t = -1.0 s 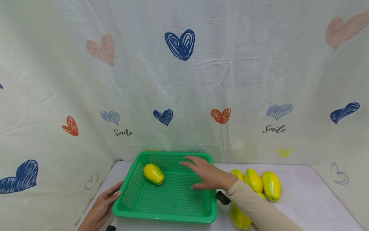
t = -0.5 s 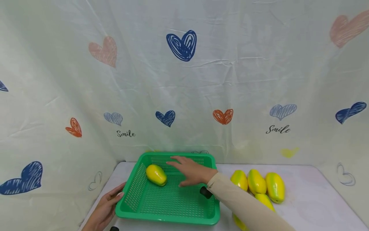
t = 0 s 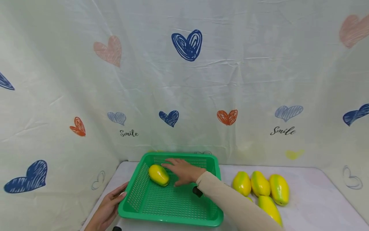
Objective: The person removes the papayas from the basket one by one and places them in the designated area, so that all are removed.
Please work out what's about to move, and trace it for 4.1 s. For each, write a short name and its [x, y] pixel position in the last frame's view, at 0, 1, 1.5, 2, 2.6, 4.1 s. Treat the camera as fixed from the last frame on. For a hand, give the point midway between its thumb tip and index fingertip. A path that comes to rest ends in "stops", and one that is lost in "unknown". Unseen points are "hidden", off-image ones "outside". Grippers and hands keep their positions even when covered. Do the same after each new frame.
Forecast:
yellow-green papaya: [159, 175] [159, 177] [162, 180] [166, 185] [177, 181] [252, 175]
right hand: [165, 177] [157, 180] [157, 184] [161, 188] [171, 186] [247, 177]

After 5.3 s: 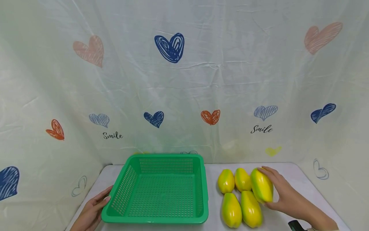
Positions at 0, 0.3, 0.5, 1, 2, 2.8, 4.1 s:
yellow-green papaya: [262, 185] [268, 192] [270, 196] [273, 208] [274, 216] [269, 209] [270, 207]
right hand: [259, 189] [265, 195] [267, 200] [270, 212] [266, 219] [268, 215] [271, 208]

